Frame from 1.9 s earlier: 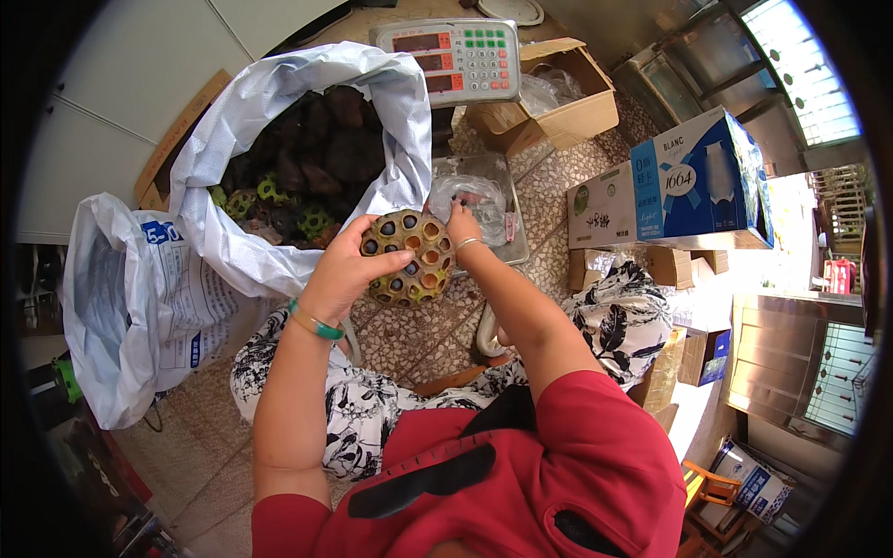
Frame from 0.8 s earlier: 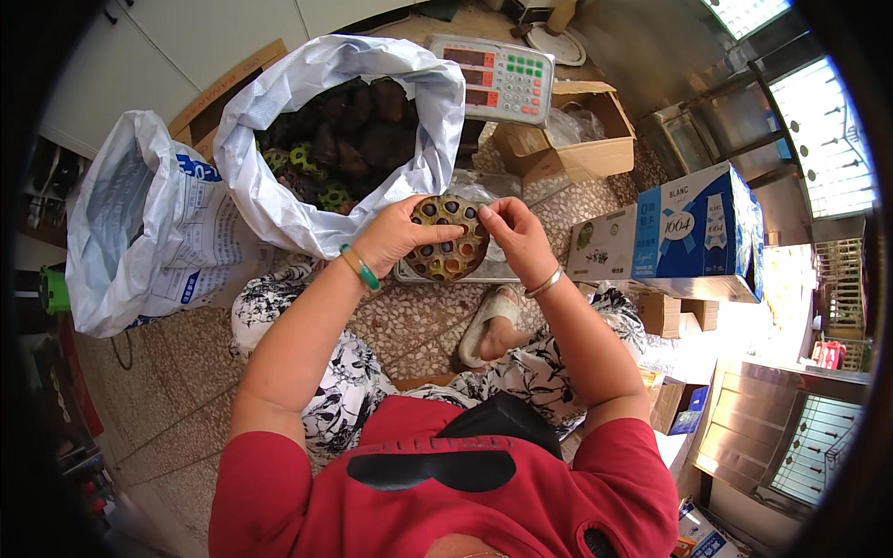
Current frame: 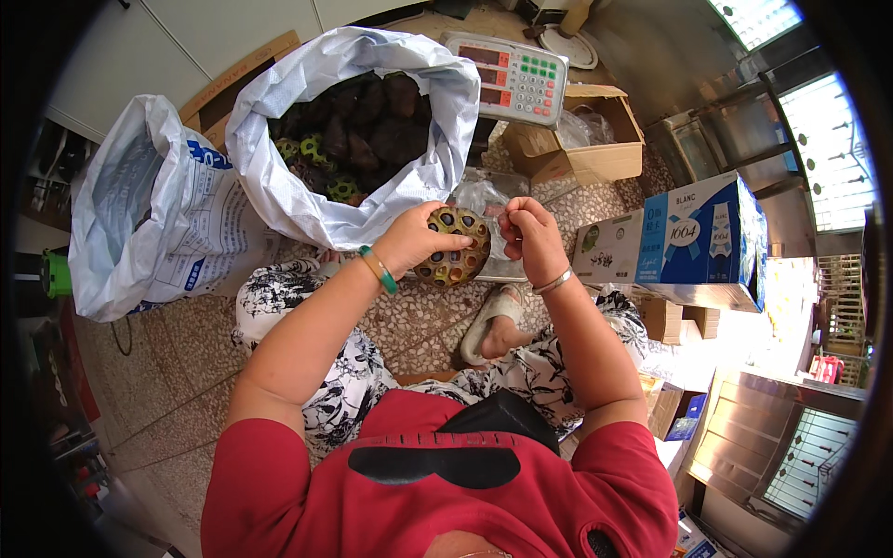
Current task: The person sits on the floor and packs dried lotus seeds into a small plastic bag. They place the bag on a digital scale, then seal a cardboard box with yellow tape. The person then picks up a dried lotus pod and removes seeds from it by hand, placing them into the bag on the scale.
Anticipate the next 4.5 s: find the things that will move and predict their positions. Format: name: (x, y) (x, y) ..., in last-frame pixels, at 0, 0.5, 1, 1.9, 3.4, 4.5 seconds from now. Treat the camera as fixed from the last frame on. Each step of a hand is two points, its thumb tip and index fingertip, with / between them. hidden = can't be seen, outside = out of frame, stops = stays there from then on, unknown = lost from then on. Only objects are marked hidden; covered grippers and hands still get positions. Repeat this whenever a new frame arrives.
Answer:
yellow-green lotus pod: (453, 246) (444, 255) (452, 262) (462, 246) (447, 257) (435, 322)
left hand: (469, 241)/(463, 220) (461, 254)/(465, 228) (460, 259)/(466, 245) (457, 248)/(466, 223) (459, 250)/(466, 232) (451, 318)/(455, 290)
right hand: (515, 199)/(507, 214) (487, 227)/(487, 243) (462, 247)/(486, 257) (517, 210)/(504, 222) (471, 235)/(470, 252) (526, 205)/(525, 210)

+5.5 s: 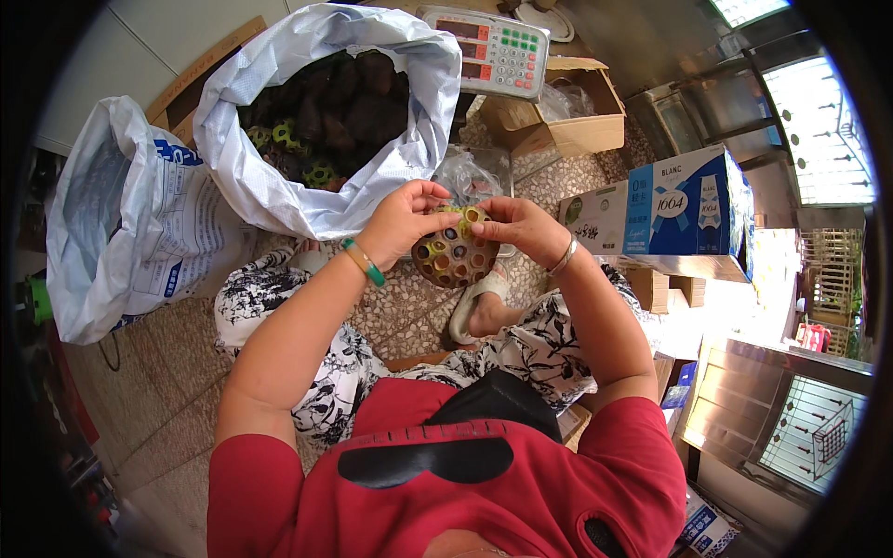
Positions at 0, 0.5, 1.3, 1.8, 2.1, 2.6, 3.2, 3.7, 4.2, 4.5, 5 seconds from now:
yellow-green lotus pod: (455, 247) (456, 224) (446, 213) (446, 217) (451, 213) (445, 214) (443, 216) (443, 231) (449, 241) (435, 265) (430, 291)
left hand: (455, 217)/(450, 197) (450, 215)/(458, 199) (452, 208)/(454, 200) (454, 209)/(455, 201) (452, 203)/(444, 188) (449, 210)/(445, 183) (449, 210)/(450, 188) (452, 224)/(452, 203) (455, 229)/(454, 218) (432, 263)/(431, 245) (431, 289)/(429, 269)
right hand: (476, 227)/(469, 221) (474, 204)/(465, 193) (467, 206)/(473, 204) (465, 205)/(468, 216) (487, 192)/(480, 206) (494, 192)/(488, 207) (488, 181)/(477, 206) (484, 198)/(477, 230) (454, 212)/(467, 223) (519, 151)/(509, 163) (472, 190)/(472, 186)

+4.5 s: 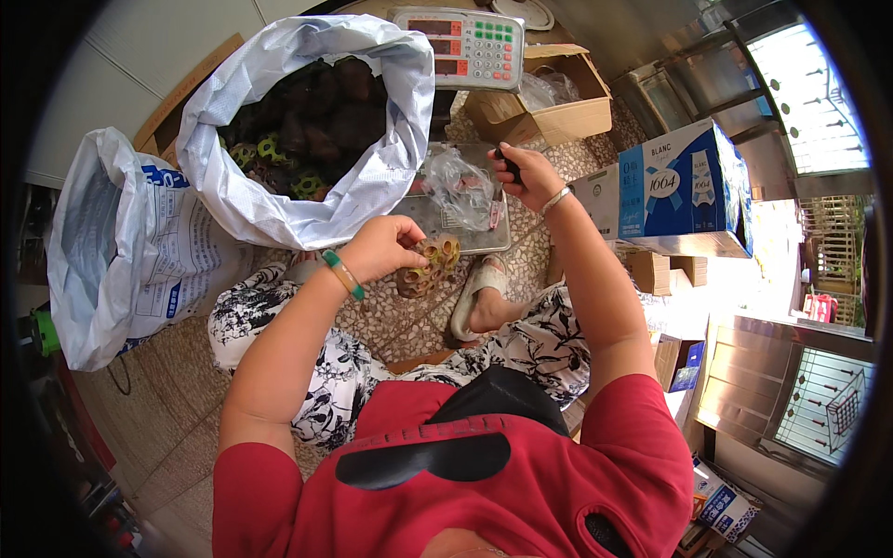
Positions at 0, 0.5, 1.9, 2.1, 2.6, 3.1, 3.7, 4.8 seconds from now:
yellow-green lotus pod: (427, 265) (424, 291) hidden hidden hidden hidden hidden hidden
small reddish-brown lotus pod: hidden hidden hidden hidden (391, 160) (406, 186) stops
left hand: (424, 264)/(422, 245) (425, 289)/(422, 270) (331, 133)/(316, 131) (316, 140)/(312, 135) (359, 163)/(354, 125) (416, 187)/(404, 154) (410, 180)/(402, 149) (415, 188)/(402, 150)
right hand: (504, 143)/(495, 157) (464, 186)/(464, 182) (460, 210)/(457, 207) (464, 210)/(461, 206) (458, 160)/(439, 164) (438, 173)/(428, 181) (442, 168)/(443, 188) (440, 169)/(441, 184)

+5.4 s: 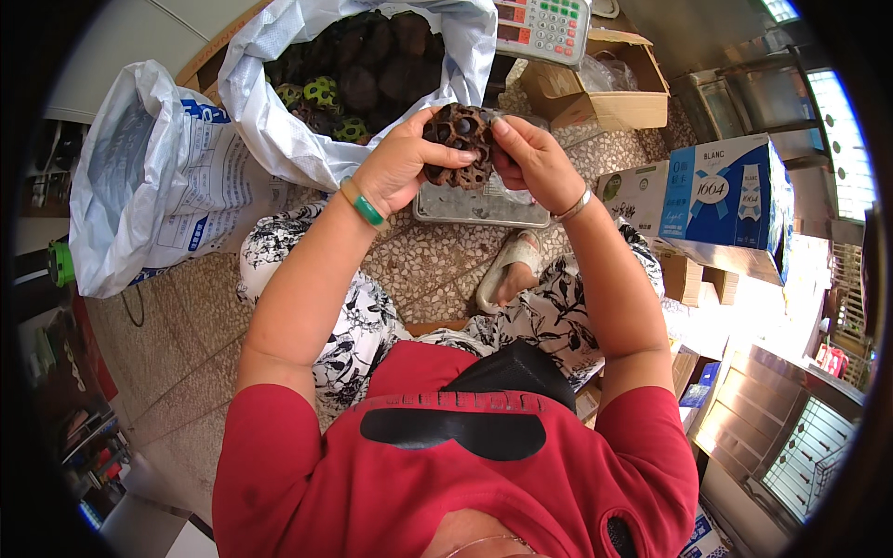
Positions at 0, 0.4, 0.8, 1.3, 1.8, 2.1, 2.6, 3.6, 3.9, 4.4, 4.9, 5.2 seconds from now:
small reddish-brown lotus pod: (459, 145) (467, 148) (468, 151) (464, 130) (461, 148) (452, 136) (462, 150) (469, 145) (464, 150) (465, 166) (476, 144) (466, 120)
left hand: (468, 154)/(465, 116) (483, 149)/(478, 113) (486, 158)/(476, 116) (473, 128)/(470, 108) (472, 138)/(480, 131) (462, 127)/(457, 112) (474, 134)/(477, 132) (468, 144)/(469, 130) (462, 139)/(465, 133) (473, 152)/(469, 141) (472, 135)/(470, 127) (438, 106)/(442, 100)
right hand: (498, 125)/(497, 145) (504, 118)/(505, 151) (504, 142)/(505, 157) (506, 112)/(503, 150) (500, 141)/(501, 166) (538, 112)/(532, 135) (471, 159)/(489, 170) (487, 131)/(497, 164) (496, 136)/(495, 167) (489, 136)/(488, 170) (459, 157)/(483, 172) (562, 94)/(545, 109)

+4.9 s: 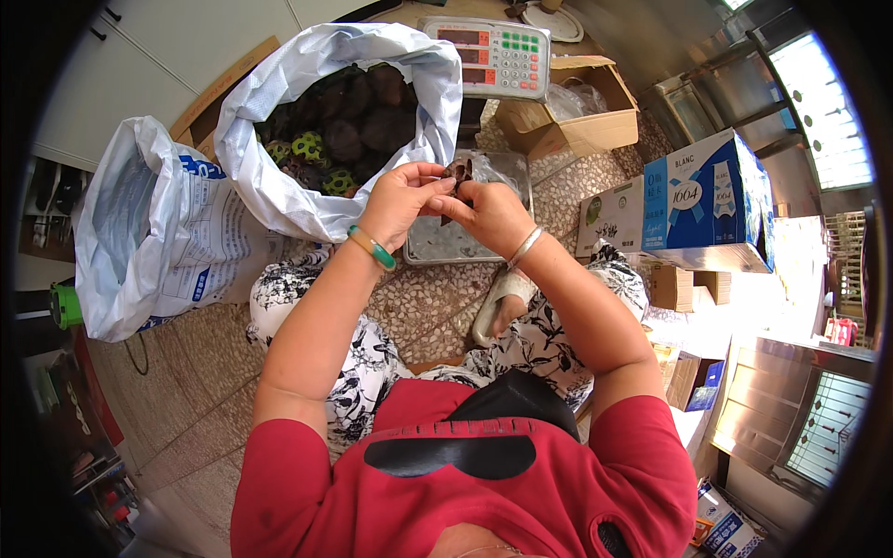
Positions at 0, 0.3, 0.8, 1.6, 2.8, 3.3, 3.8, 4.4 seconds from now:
small reddish-brown lotus pod: (453, 188) (442, 166) (415, 157) (101, 203) hidden hidden hidden hidden
large dark lotus pod: (389, 130) (389, 130) (389, 130) (389, 130) (393, 133) (426, 184) (439, 177) (439, 181)
left hand: (449, 180)/(447, 173) (415, 157)/(419, 150) (385, 153)/(387, 145) (105, 184)/(89, 178) (358, 131)/(385, 115) (434, 181)/(434, 159) (442, 171)/(444, 153) (447, 177)/(448, 156)
right hand: (439, 202)/(463, 213) (529, 130)/(515, 146) (500, 191)/(498, 193) (505, 187)/(493, 194) (488, 150)/(469, 155) (469, 161)/(454, 170) (471, 154)/(471, 154) (454, 180)/(478, 164)

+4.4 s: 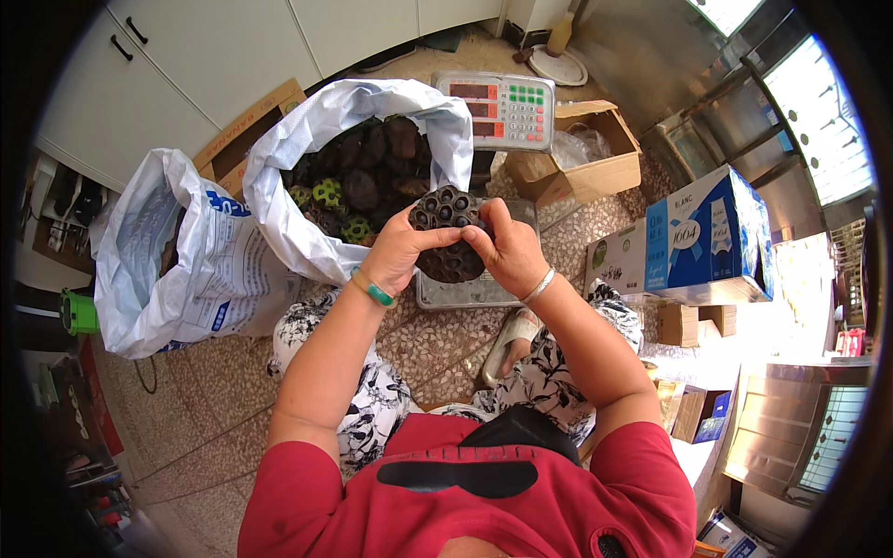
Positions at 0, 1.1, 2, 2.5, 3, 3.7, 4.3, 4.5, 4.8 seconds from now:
large dark lotus pod: (449, 234) (454, 233) (448, 245) (439, 240) (442, 254) (444, 266) (430, 241) (431, 245) (451, 240)
left hand: (456, 231)/(457, 211) (452, 229)/(457, 210) (459, 245)/(458, 221) (451, 230)/(442, 212) (456, 247)/(457, 233) (458, 255)/(464, 233) (438, 227)/(431, 214) (440, 230)/(432, 217) (455, 221)/(450, 211)
right hand: (462, 234)/(485, 218) (477, 208)/(477, 219) (463, 216)/(480, 239) (486, 205)/(484, 234) (457, 233)/(472, 258) (471, 226)/(478, 256) (513, 235)/(510, 237) (509, 232)/(507, 235) (477, 204)/(467, 215)

